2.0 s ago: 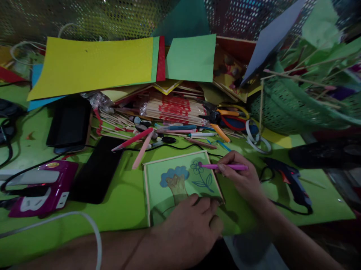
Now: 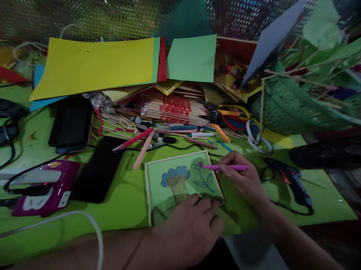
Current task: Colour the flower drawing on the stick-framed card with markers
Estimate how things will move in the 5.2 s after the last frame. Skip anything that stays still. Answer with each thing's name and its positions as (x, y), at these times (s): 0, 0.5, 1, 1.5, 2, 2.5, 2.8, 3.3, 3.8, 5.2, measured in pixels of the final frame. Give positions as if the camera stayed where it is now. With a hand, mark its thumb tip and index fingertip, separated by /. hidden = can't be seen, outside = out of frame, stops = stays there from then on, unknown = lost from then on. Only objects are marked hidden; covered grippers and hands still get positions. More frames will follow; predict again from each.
right hand: (219, 164)/(222, 166) (220, 163)/(224, 166) (218, 161)/(221, 164) (222, 159)/(223, 158) (216, 160)/(217, 159) stops

